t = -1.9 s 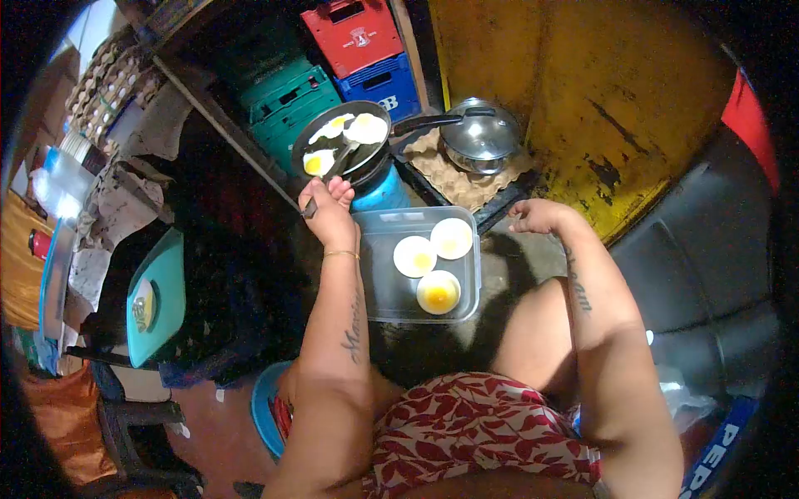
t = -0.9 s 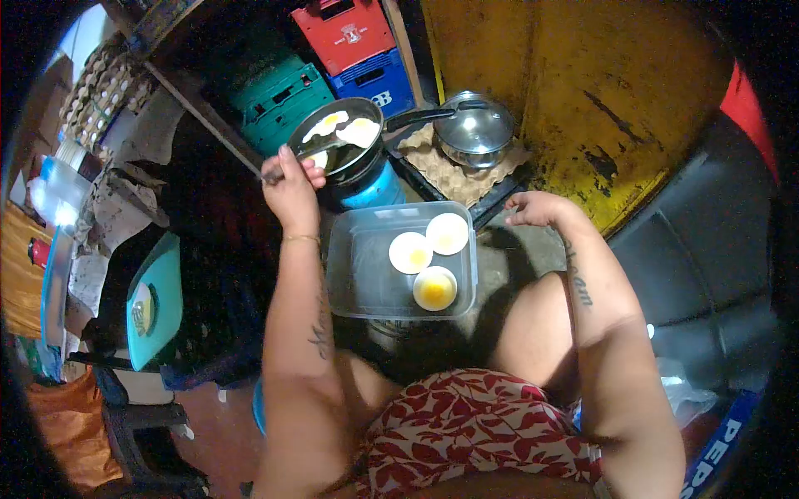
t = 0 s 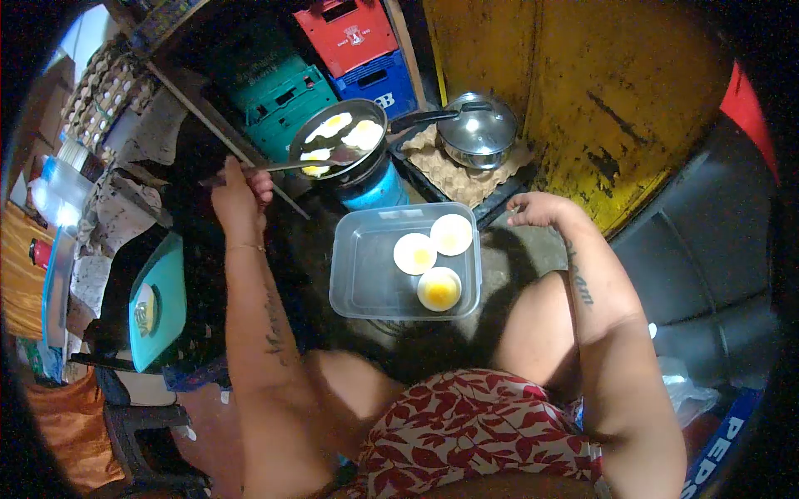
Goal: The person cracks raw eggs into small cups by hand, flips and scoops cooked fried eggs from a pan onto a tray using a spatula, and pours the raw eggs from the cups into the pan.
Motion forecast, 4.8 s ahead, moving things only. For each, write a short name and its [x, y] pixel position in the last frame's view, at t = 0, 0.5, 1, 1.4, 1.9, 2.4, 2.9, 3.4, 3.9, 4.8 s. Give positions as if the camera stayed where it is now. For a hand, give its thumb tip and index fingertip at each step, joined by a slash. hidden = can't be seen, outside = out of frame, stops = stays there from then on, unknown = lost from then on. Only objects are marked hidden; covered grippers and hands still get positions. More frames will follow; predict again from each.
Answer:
metal spatula: [282, 167] [307, 175] [286, 172] [312, 172] [324, 167] [330, 166] [318, 172] [279, 206] [265, 214] [262, 213]
round fried egg: [363, 135] [365, 123] [364, 126] [361, 126] [363, 119] [365, 120] [367, 117] [333, 142] [315, 144] [305, 147]
left hand: [231, 157]/[247, 164] [265, 177]/[278, 182] [240, 157]/[255, 169] [277, 179]/[292, 182] [296, 179]/[307, 179] [309, 177]/[316, 180] [282, 188]/[294, 187] [242, 222]/[256, 220] [227, 235]/[243, 229] [222, 240]/[238, 233]
right hand: [508, 226]/[508, 209] [512, 225]/[511, 208] [509, 225]/[510, 209] [510, 226]/[511, 211] [513, 224]/[514, 209] [511, 223]/[512, 208] [513, 222]/[512, 206] [507, 228]/[511, 213] [494, 234]/[498, 215] [461, 288]/[447, 255]

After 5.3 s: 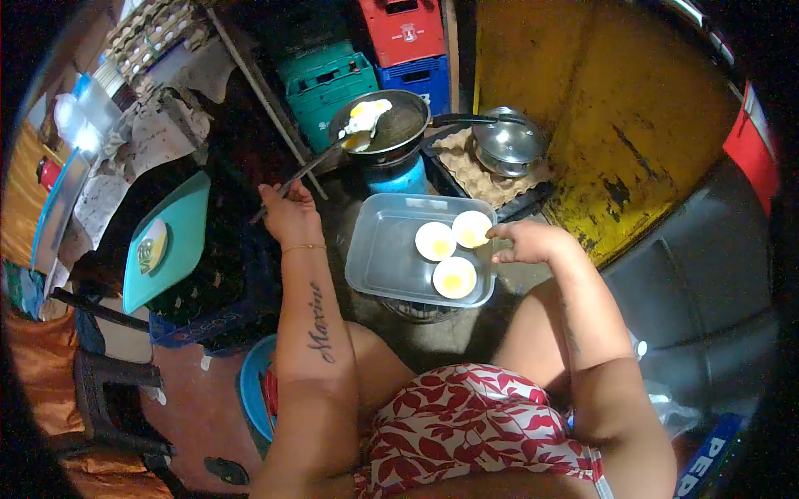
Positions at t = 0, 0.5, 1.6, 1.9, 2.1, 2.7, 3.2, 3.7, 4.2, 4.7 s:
metal spatula: [307, 168] [312, 165] [304, 211] [320, 242] [331, 242] [335, 241] [348, 244] [323, 245] [295, 163] [361, 128]
round fried egg: [363, 117] [364, 118] [371, 167] [393, 223] [395, 233] stops
left hand: [259, 185]/[275, 183] [258, 185]/[275, 183] [235, 235]/[251, 234] [266, 240]/[276, 244] [285, 239]/[291, 242] [304, 253]/[306, 252] [331, 272]/[329, 265] [284, 269]/[284, 267] [260, 190]/[262, 188] [361, 151]/[359, 146]
right hand: [495, 263]/[491, 234] [496, 263]/[493, 236] [490, 255]/[483, 229] [492, 261]/[486, 236] [494, 260]/[490, 235] [488, 260]/[484, 235] [489, 262]/[486, 236] [489, 261]/[484, 235] [495, 259]/[488, 233] [512, 251]/[504, 228]

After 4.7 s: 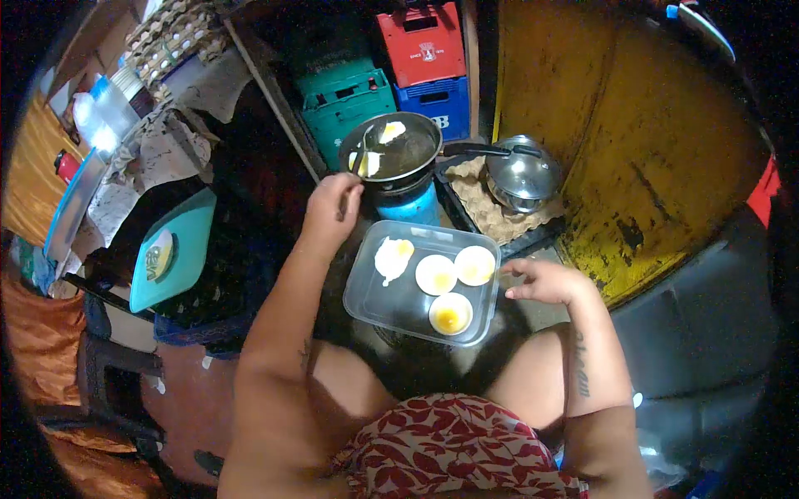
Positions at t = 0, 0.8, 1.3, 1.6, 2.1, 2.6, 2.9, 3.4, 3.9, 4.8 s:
metal spatula: [358, 162] [350, 154] [359, 156] [349, 149] [346, 152] [367, 129] [381, 115] [347, 144] [349, 152] [373, 162]
elongated fried egg: [391, 131] [390, 132] [393, 130] [400, 130] [400, 130] [400, 130] [400, 130] [400, 130] [400, 130] [430, 145]
left hand: [357, 186]/[356, 182] [319, 139]/[322, 149] [331, 143]/[335, 158] [319, 123]/[317, 138] [310, 136]/[310, 152] [363, 108]/[350, 124] [392, 105]/[368, 108] [330, 119]/[321, 136] [318, 140]/[321, 153] [338, 148]/[341, 161]

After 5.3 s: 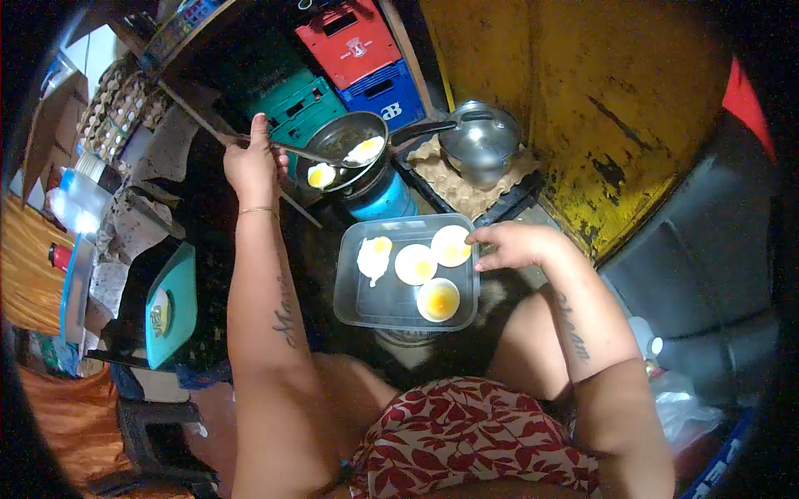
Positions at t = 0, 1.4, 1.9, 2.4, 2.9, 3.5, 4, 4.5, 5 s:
metal spatula: [300, 153] [304, 178] [301, 182] [297, 183] [303, 187] [300, 186] [277, 199] [293, 184] [290, 185]
left hand: [262, 111]/[263, 135] [290, 174]/[292, 193] [296, 184]/[296, 195] [283, 189]/[284, 202] [300, 188]/[299, 202] [298, 200]/[293, 206] [285, 203]/[277, 210] [299, 188]/[289, 194] [288, 191]/[281, 197]

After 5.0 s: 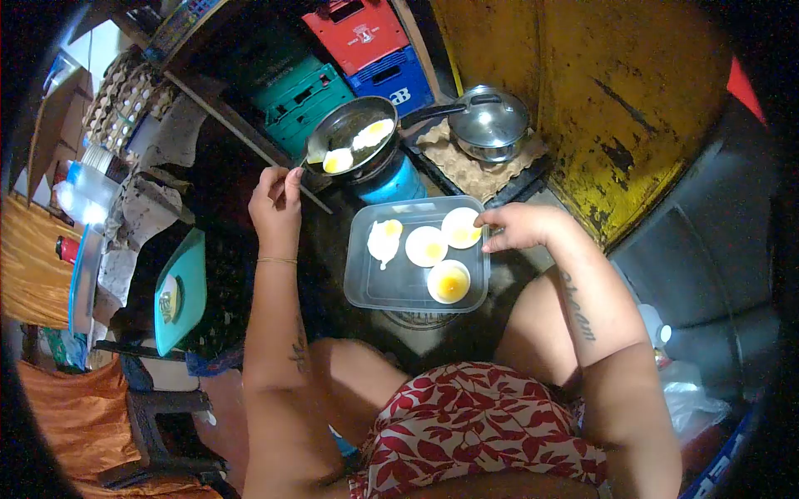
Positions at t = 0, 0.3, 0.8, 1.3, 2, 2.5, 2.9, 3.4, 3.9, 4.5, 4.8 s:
metal spatula: [301, 165] [296, 167] [308, 179] [291, 171] [282, 160] [295, 144] [284, 167] [298, 152] [283, 143] [286, 184] [292, 184]
small fried egg: [337, 161] [336, 160] [328, 162] [330, 147] [333, 145] [340, 130] [336, 136] [343, 122] [352, 120] stops
left hand: [298, 171]/[291, 177] [294, 190]/[284, 190] [316, 203]/[298, 192] [297, 196]/[280, 190] [270, 129]/[256, 152] [287, 114]/[275, 138] [249, 145]/[252, 166] [267, 140]/[271, 157] [248, 115]/[248, 133] [245, 184]/[253, 198] [253, 190]/[263, 203]

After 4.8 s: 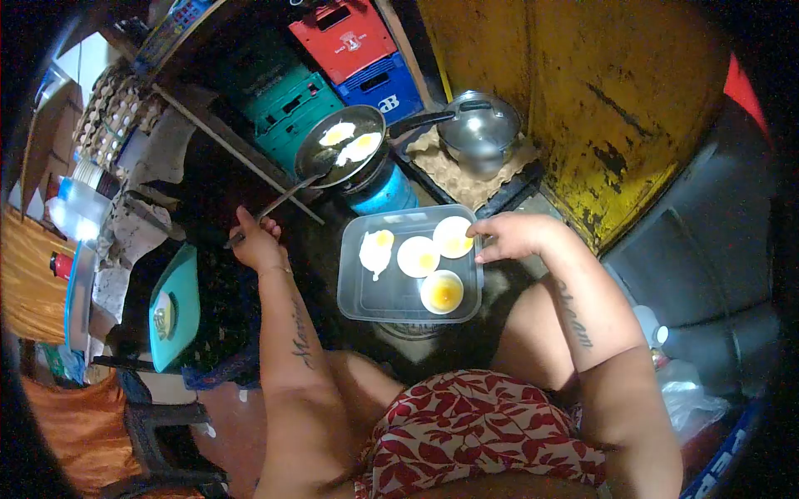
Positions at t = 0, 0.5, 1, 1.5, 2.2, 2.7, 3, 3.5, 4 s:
metal spatula: [281, 200] [280, 144] [270, 189] [269, 175] [269, 174] [264, 173] [276, 152] [273, 149] [280, 174]
left hand: [241, 207]/[253, 220] [251, 124]/[251, 147] [229, 180]/[234, 197] [230, 151]/[231, 173] [229, 152]/[231, 173] [229, 146]/[227, 167] [238, 132]/[236, 153] [240, 127]/[238, 149] [248, 169]/[250, 185]

